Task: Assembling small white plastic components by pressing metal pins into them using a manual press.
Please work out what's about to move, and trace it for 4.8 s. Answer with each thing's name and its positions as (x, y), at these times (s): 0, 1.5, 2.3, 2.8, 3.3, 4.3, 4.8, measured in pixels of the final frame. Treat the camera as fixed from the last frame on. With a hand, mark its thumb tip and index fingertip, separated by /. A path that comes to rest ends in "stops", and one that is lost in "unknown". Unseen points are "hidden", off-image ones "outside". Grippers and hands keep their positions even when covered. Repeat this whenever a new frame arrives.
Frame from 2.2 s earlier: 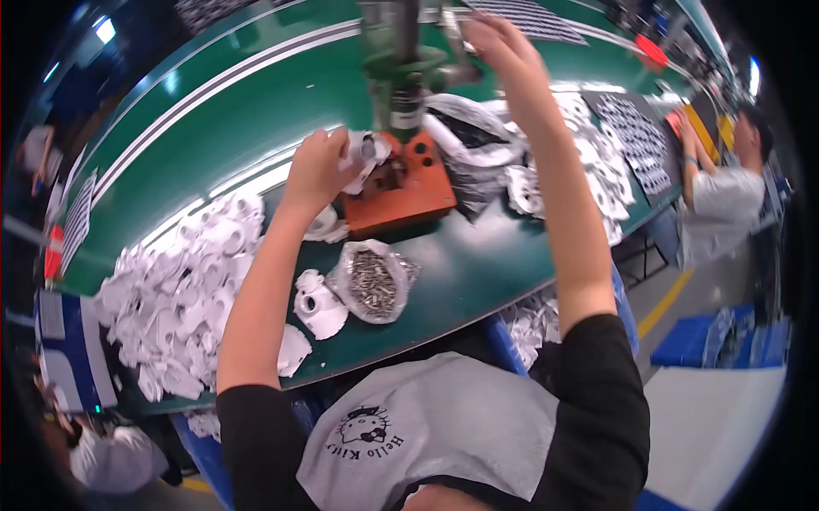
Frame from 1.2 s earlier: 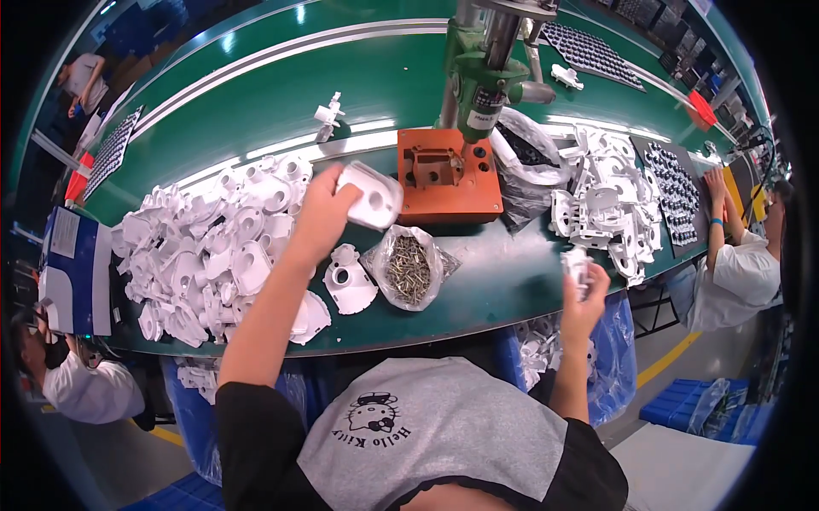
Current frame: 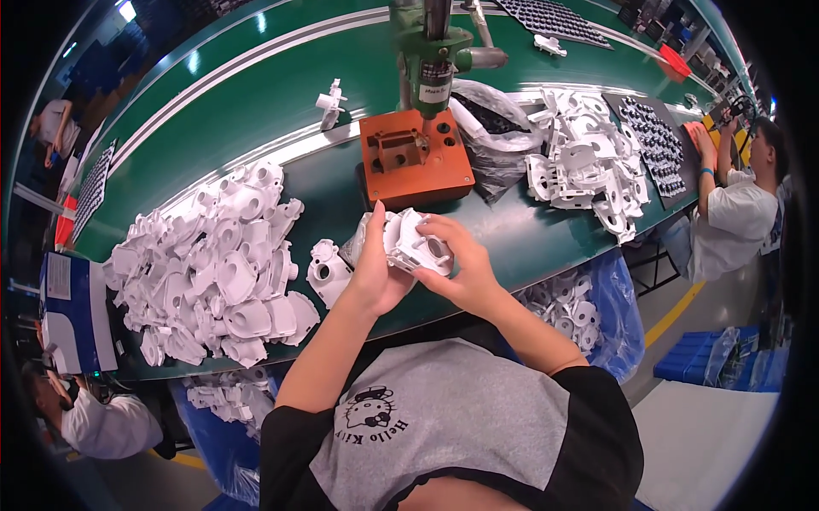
white plastic housing: (402, 239) (439, 151) (406, 145) (399, 148) stops
small black cap: hidden hidden (476, 110) (430, 140) stops
left hand: (373, 203)/(424, 210) (403, 182)/(404, 165) (422, 179)/(402, 163) (429, 191)/(404, 154) (432, 190)/(406, 154) (405, 162)/(402, 155) (405, 162)/(402, 156)
right hand: (415, 273)/(420, 227) (481, 129)/(473, 133) (481, 109)/(477, 105) (428, 137)/(431, 132) (432, 134)/(443, 114) (388, 241)/(385, 234) (386, 239)/(385, 230)

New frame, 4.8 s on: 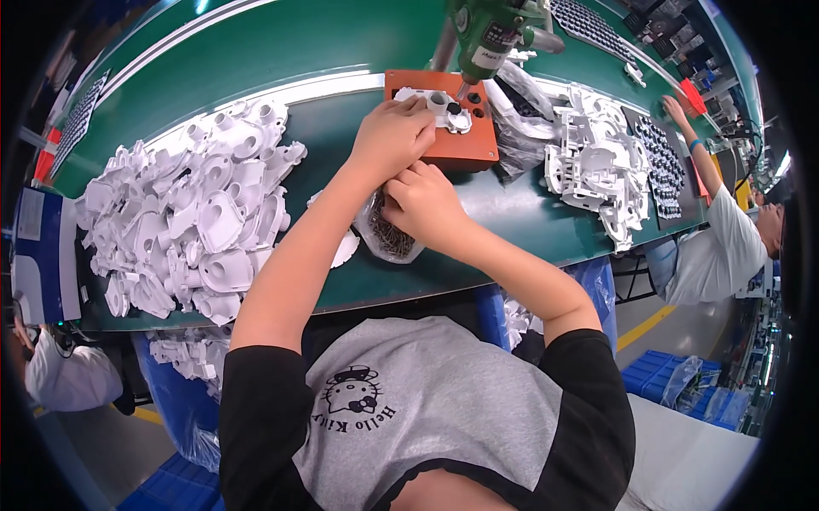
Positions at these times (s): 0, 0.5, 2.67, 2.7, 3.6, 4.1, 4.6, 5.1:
white plastic housing: (435, 107) (430, 106) (471, 106) (464, 103) (378, 27) (380, 10) stops
white plastic housing: (340, 243) (340, 243) (340, 243) (340, 243) (340, 243) (337, 242) (393, 200) (409, 211)
white plastic cover plate: hidden hidden hidden hidden (617, 219) (618, 212) (525, 177) (424, 199)
metal press lever: hidden hidden (612, 38) (584, 29) (543, 9) stops
left hand: (429, 124)/(425, 118) (439, 132)/(432, 121) (447, 141)/(443, 119) (444, 140)/(437, 113) (340, 39)/(322, 30) (320, 252)/(321, 226) (366, 193)/(382, 194) (401, 214)/(407, 219)
right hand: (393, 202)/(394, 192) (470, 104)/(472, 100) (714, 74)/(707, 57) (683, 16)/outside (610, 221)/(626, 212) (626, 208)/(633, 204) (551, 181)/(548, 150) (430, 208)/(420, 169)

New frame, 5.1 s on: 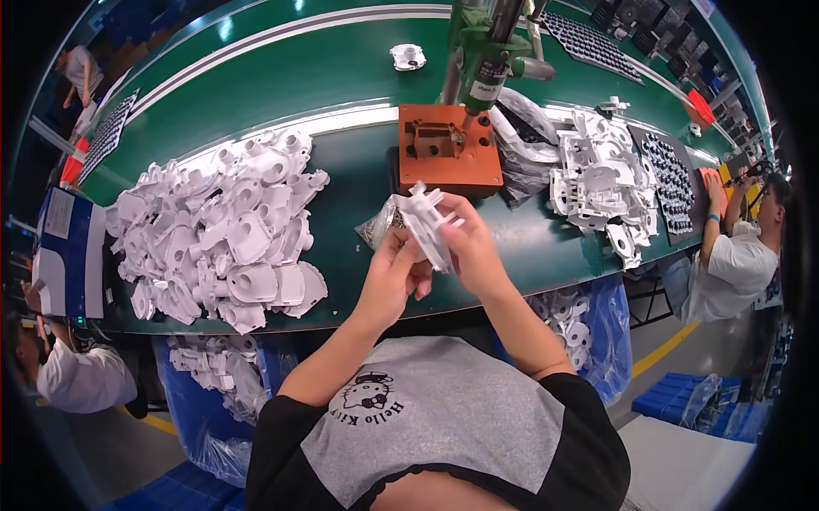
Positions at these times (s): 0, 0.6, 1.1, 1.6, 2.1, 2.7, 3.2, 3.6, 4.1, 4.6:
white plastic housing: (416, 227) (460, 216) (496, 164) (461, 137) (446, 136) stops
left hand: (412, 233)/(418, 239) (429, 272)/(428, 233) (425, 182)/(435, 165) (432, 156)/(435, 140) (456, 187)/(445, 134) (459, 186)/(448, 137) (461, 185)/(446, 139) (461, 186)/(447, 139) (460, 187)/(452, 142) (460, 185)/(452, 145)
right hand: (436, 227)/(430, 194) (460, 215)/(438, 211) (514, 130)/(515, 131) (514, 127)/(520, 127) (466, 139)/(467, 133) (461, 173)/(461, 160) (406, 255)/(404, 245) (413, 240)/(413, 233) (478, 130)/(477, 134) (467, 135)/(469, 132)

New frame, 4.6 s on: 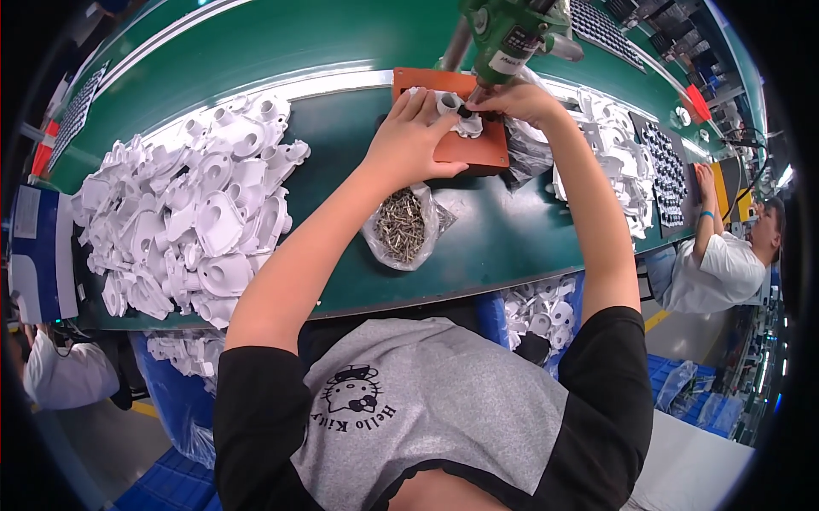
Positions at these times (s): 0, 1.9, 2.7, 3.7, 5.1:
white plastic housing: (450, 110) (465, 107) (461, 113) (453, 36) (453, 36)
white plastic housing: hidden hidden hidden (279, 276) (375, 200)
white plastic cover plate: hidden hidden hidden (620, 229) (398, 210)
metal press lever: hidden (592, 136) (566, 13) stops
left hand: (458, 162)/(452, 117) (451, 166)/(451, 123) (432, 130)/(423, 80) (269, 279)/(264, 239) (322, 173)/(362, 182)
right hand: (469, 107)/(471, 103) (620, 251)/(626, 259) (601, 122)/(599, 99) (617, 240)/(622, 231) (421, 200)/(416, 153)

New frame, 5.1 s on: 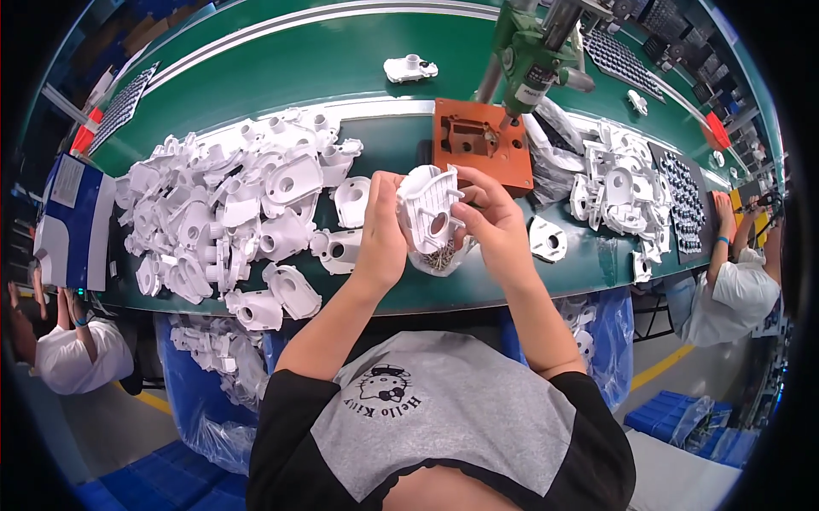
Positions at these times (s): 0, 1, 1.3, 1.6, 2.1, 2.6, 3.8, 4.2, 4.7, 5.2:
white plastic housing: (417, 204) (510, 202) (512, 210) (515, 211) (480, 139) (483, 134) (474, 136) (474, 134) (477, 136) (480, 136)
small black cap: hidden hidden hidden hidden hidden hidden (522, 118) (495, 141) stops
left hand: (375, 177)/(407, 190) (497, 259)/(480, 209) (495, 217)/(497, 193) (502, 221)/(504, 202) (454, 148)/(463, 140) (474, 149)/(472, 144) (485, 190)/(478, 151) (486, 189)/(481, 150) (481, 182)/(473, 139) (481, 182)/(472, 138)
right hand: (456, 206)/(454, 168) (506, 211)/(471, 195) (488, 215)/(463, 212) (475, 228)/(466, 221) (549, 133)/(547, 132) (526, 121)/(527, 117) (527, 121)/(526, 112) (499, 146)/(501, 139) (506, 153)/(506, 139) (452, 226)/(452, 218)

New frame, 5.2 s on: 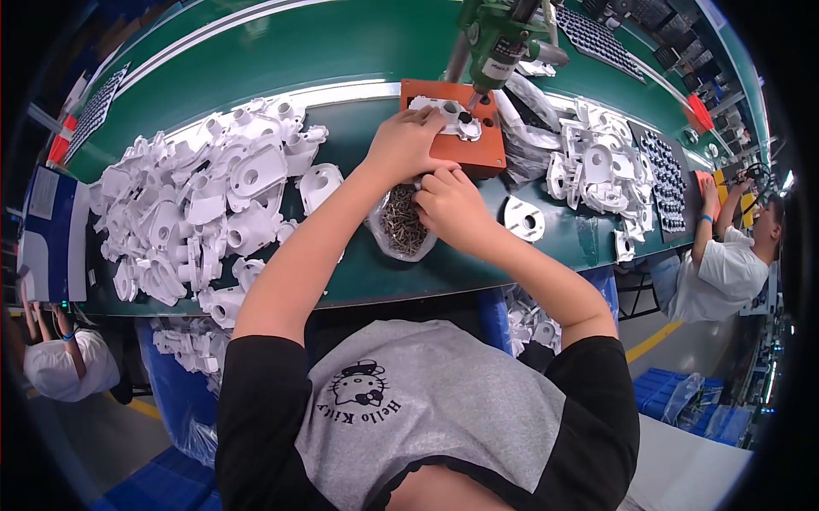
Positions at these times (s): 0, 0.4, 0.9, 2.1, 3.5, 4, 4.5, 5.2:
white plastic housing: (448, 116) (447, 116) (447, 116) (446, 117) (442, 118) (449, 119) (445, 119) (365, 54)
metal press lever: hidden hidden hidden hidden hidden (581, 141) (554, 17) hidden
left hand: (450, 164)/(439, 118) (450, 164)/(439, 118) (451, 163)/(439, 114) (452, 165)/(448, 129) (449, 169)/(450, 131) (446, 168)/(446, 130) (456, 153)/(444, 106) (373, 63)/(357, 42)
right hand: (422, 210)/(420, 202) (422, 213)/(423, 206) (412, 210)/(415, 202) (470, 112)/(476, 105) outside (605, 248)/(598, 258) outside (515, 244)/(524, 211)

